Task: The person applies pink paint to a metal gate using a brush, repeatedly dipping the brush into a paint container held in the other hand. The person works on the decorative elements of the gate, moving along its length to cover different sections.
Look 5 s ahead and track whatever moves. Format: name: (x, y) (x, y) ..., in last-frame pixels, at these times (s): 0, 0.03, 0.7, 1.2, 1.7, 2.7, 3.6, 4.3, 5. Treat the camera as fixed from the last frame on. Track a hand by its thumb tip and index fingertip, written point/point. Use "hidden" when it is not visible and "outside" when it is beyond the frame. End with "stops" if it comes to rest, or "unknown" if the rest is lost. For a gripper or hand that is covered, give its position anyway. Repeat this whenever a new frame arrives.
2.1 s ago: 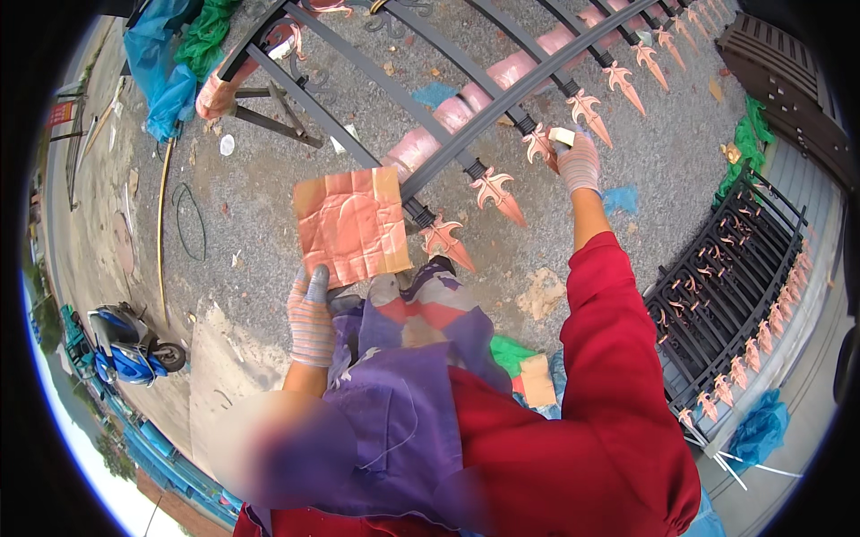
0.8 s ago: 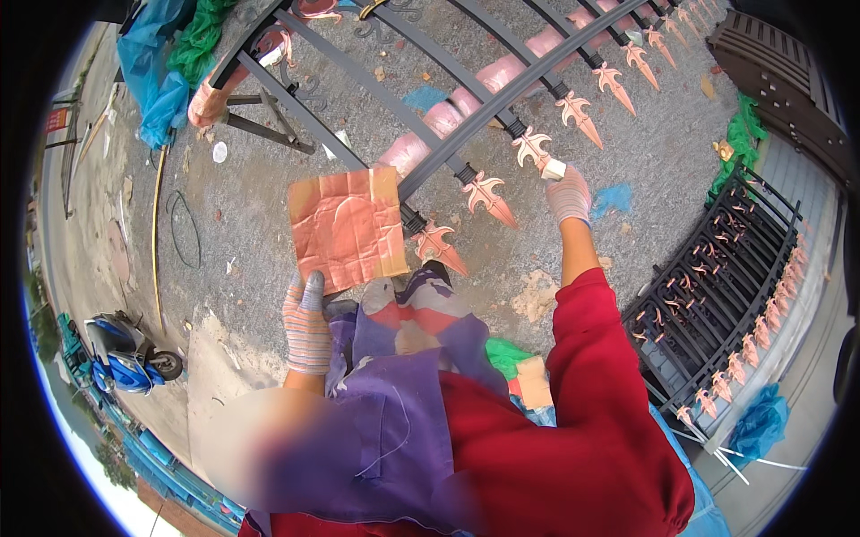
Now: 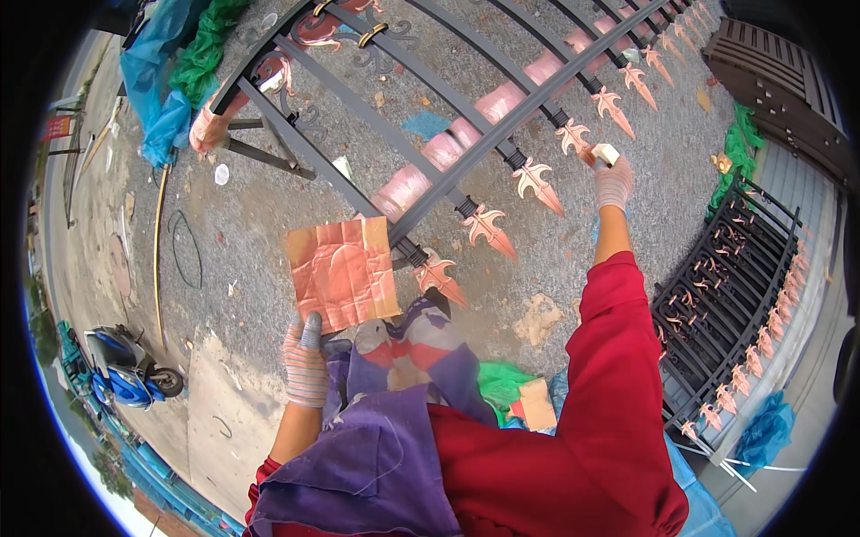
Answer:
cardboard palette with pink paint: (343, 274) (344, 273) (229, 295) (182, 369) (163, 332) (108, 166) (163, 18) outside outside
pale yellow sponge brush: (603, 154) (599, 153) (382, 255) (231, 311) (192, 255) (165, 138) (200, 70) (183, 42) outside
left hand: (314, 317)/(319, 310) (314, 317)/(319, 310) (222, 337)/(229, 320) (193, 395)/(196, 385) (171, 355)/(176, 347) (99, 190)/(108, 187) (144, 41)/(150, 38) outside outside
right hand: (596, 159)/(608, 158) (592, 160)/(604, 158) (375, 266)/(383, 252) (235, 321)/(228, 302) (191, 262)/(189, 251) (160, 149)/(167, 137) (189, 72)/(204, 77) (180, 39)/(188, 40) outside

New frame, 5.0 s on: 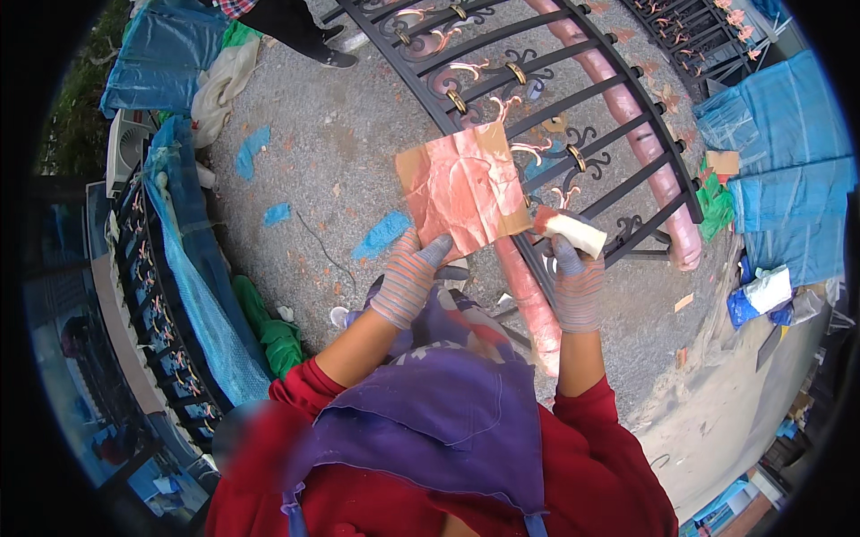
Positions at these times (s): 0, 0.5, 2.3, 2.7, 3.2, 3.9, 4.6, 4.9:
cardboard palette with pink paint: (464, 191) (495, 124) (477, 136) (477, 139) (483, 143) (491, 148) stops
pale yellow sponge brush: (571, 232) (545, 134) (585, 160) (597, 157) (599, 160) (599, 189) (601, 189) (604, 194)
left hand: (448, 238)/(446, 230) (467, 166)/(469, 161) (469, 158)/(465, 158) (467, 161)/(464, 161) (471, 164)/(468, 166) (478, 169)/(475, 166) (482, 175)/(477, 174) (486, 168)/(478, 171)
right hand: (556, 240)/(559, 226) (529, 138)/(545, 126) (584, 168)/(591, 159) (589, 162)/(598, 157) (590, 165)/(599, 160) (595, 191)/(602, 182) stops

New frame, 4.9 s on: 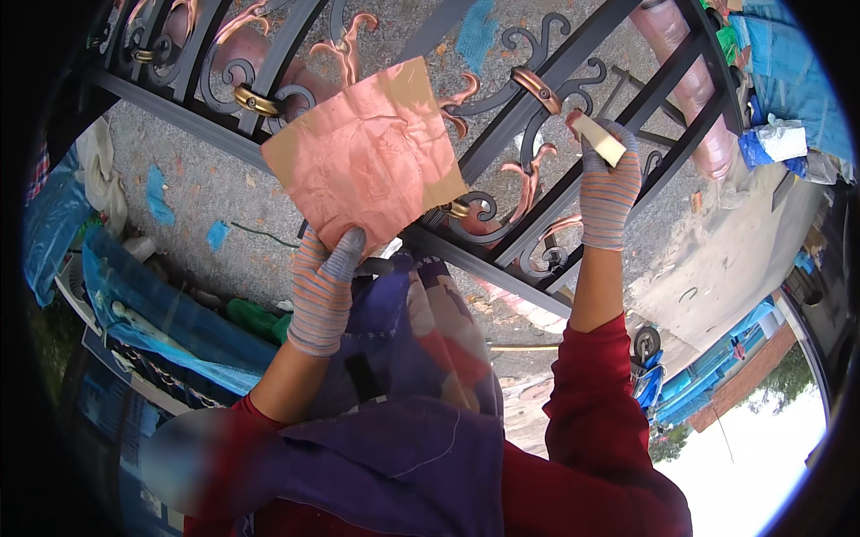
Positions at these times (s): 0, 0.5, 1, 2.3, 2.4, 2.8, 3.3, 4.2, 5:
cardboard palette with pink paint: (367, 156) (348, 149) (319, 159) (376, 205) (374, 210) (304, 204) (291, 198) (302, 193) (321, 195)
pale yellow sponge brush: (597, 138) (589, 131) (590, 111) (457, 224) (442, 221) (485, 239) (460, 191) (463, 201) (471, 223)
left hand: (358, 232)/(354, 213) (339, 227)/(336, 206) (319, 244)/(314, 227) (343, 280)/(336, 257) (343, 283)/(335, 258) (296, 276)/(296, 262) (294, 277)/(284, 262) (293, 272)/(289, 255) (308, 274)/(301, 260)
right hand: (580, 136)/(595, 123) (578, 133)/(594, 122) (567, 113)/(584, 97) (423, 233)/(455, 225) (412, 240)/(437, 227) (466, 245)/(485, 230) (455, 209)/(467, 188) (475, 232)/(480, 201) (478, 229)/(483, 212)

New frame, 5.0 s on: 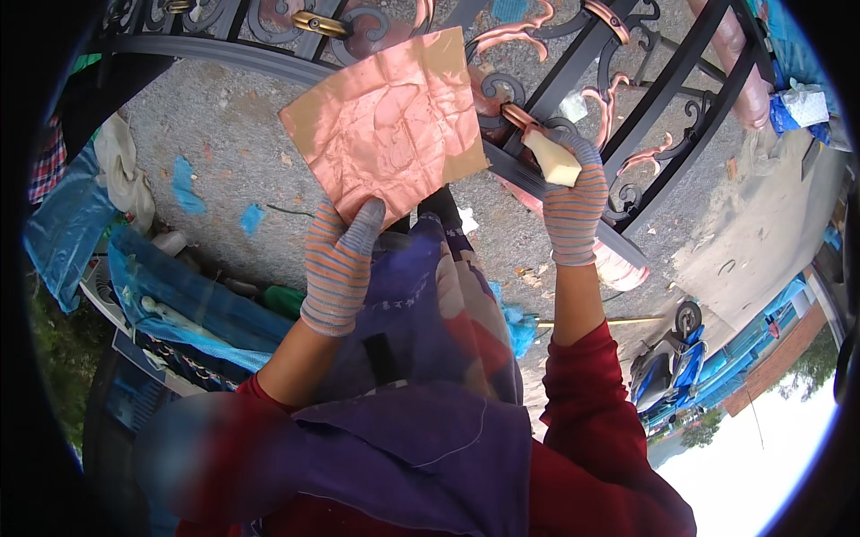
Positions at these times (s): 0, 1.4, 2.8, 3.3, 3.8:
cardboard palette with pink paint: (390, 125) (425, 114) (346, 91) (358, 88) (378, 92)
pale yellow sponge brush: (550, 156) (531, 181) (546, 149) (571, 165) (544, 161)
left hand: (377, 212)/(366, 201) (395, 194)/(389, 180) (291, 172)/(289, 142) (306, 166)/(308, 143) (316, 173)/(325, 160)
right hand: (557, 162)/(562, 142) (521, 178)/(546, 156) (528, 147)/(553, 137) (549, 162)/(571, 159) (538, 167)/(562, 155)

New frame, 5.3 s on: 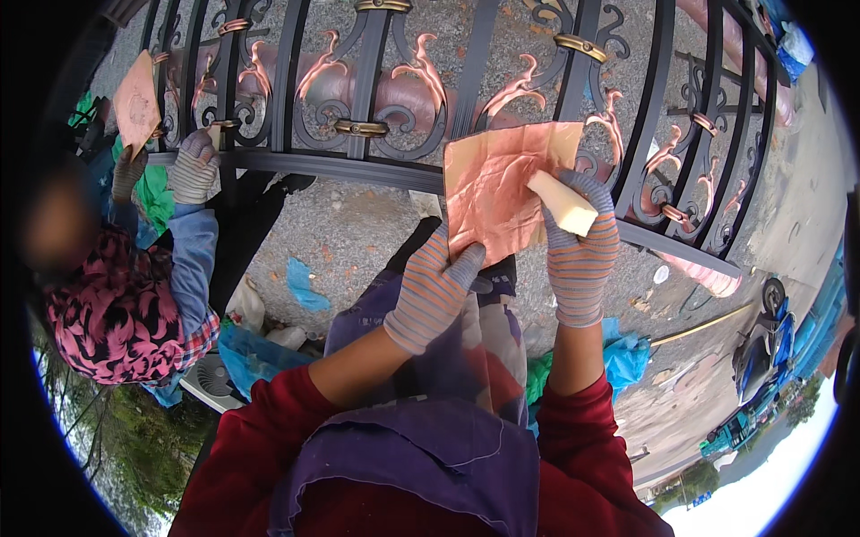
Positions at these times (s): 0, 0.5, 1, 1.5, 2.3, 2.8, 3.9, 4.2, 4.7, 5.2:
cardboard palette with pink paint: (508, 188) (461, 170) (457, 159) (440, 153) (446, 151) (450, 143) (459, 137) (459, 141) (458, 137) (452, 143)
pale yellow sponge brush: (562, 203) (563, 175) (589, 44) (602, 41) (639, 62) (635, 69) (643, 79) (642, 82) (628, 60) (629, 56)
left hand: (473, 265)/(477, 247) (436, 237)/(433, 223) (436, 228)/(430, 216) (431, 219)/(427, 208) (436, 220)/(430, 212) (440, 209)/(431, 198) (443, 206)/(440, 197) (440, 217)/(437, 204) (449, 202)/(441, 193) (441, 215)/(430, 204)
right hand: (545, 212)/(563, 190) (547, 175)/(559, 152) (590, 54)/(601, 39) (596, 52)/(606, 34) (622, 65)/(635, 52) (623, 76)/(634, 59) (629, 82)/(636, 67) (628, 84)/(638, 72) (615, 66)/(628, 51) (619, 73)/(632, 58)

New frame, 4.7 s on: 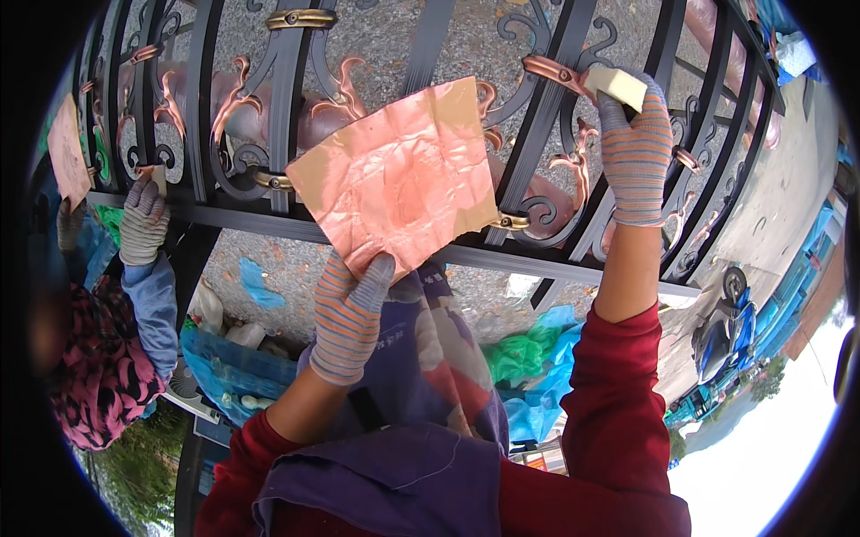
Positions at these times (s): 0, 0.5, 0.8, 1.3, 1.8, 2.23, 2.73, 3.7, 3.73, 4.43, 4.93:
cardboard palette with pink paint: (398, 179) (391, 181) (385, 185) (409, 186) (435, 213) (427, 223) (363, 203) (336, 209) (334, 212) (347, 220) (365, 219)
pale yellow sponge brush: (615, 86) (617, 82) (635, 106) (606, 213) (467, 263) (455, 291) (496, 234) (536, 215) (543, 221) (524, 216) (554, 231)
left hand: (387, 261)/(380, 244) (380, 270)/(369, 253) (373, 266)/(365, 248) (387, 271)/(384, 248) (401, 295)/(400, 277) (394, 293)/(386, 276) (363, 291)/(348, 276) (338, 289)/(322, 264) (336, 288)/(323, 265) (344, 292)/(337, 275) (360, 299)/(345, 268)
right hand: (598, 92)/(617, 75) (601, 101)/(620, 84) (617, 106)/(633, 95) (581, 211)/(600, 190) (478, 260)/(483, 232) (459, 279)/(459, 258) (505, 240)/(509, 219) (523, 227)/(542, 207) (525, 230)/(546, 210) (523, 229)/(541, 206) (544, 236)/(562, 217)

